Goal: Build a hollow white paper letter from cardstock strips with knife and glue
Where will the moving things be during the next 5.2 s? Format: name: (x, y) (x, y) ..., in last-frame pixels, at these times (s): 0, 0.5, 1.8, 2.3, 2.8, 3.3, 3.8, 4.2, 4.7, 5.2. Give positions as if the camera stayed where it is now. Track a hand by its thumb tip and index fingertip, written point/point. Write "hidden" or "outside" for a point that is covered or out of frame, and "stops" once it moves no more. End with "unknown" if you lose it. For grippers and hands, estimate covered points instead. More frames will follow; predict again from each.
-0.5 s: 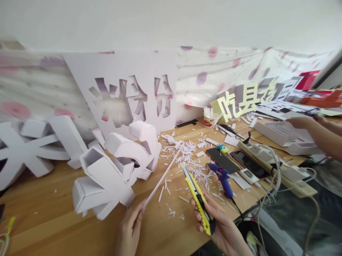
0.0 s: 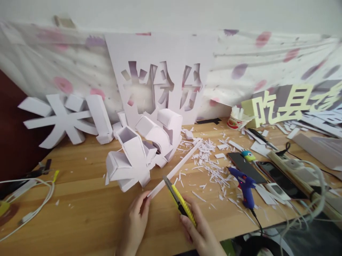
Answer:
yellow utility knife: (182, 204) (171, 210) (235, 190) (211, 88) (190, 84) (188, 74) (184, 79) (191, 85) (194, 86) (154, 158)
long white cardstock strip: (175, 169) (175, 169) (186, 160) (161, 114) (163, 109) (170, 105) (171, 106) (175, 111) (174, 111) (177, 109)
left hand: (149, 196)/(152, 193) (148, 196)/(151, 195) (134, 210)/(145, 205) (128, 152)/(137, 149) (125, 143)/(130, 141) (111, 137)/(124, 137) (123, 141)/(120, 130) (124, 140)/(122, 129) (123, 137)/(123, 133) (124, 136)/(123, 131)
right hand: (183, 214)/(179, 197) (174, 225)/(166, 203) (209, 195)/(240, 173) (182, 103)/(219, 74) (174, 102)/(194, 72) (181, 102)/(190, 61) (185, 104)/(187, 68) (186, 107)/(192, 72) (188, 106)/(197, 72) (157, 172)/(150, 152)

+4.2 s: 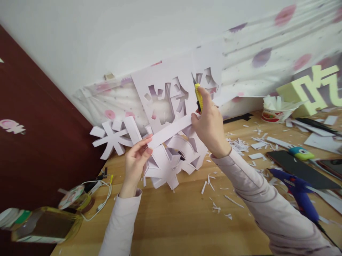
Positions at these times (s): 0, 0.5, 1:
yellow utility knife: (199, 96) (201, 96) (176, 160)
right hand: (199, 115)/(198, 86) (200, 113)/(201, 86) (181, 173)/(173, 155)

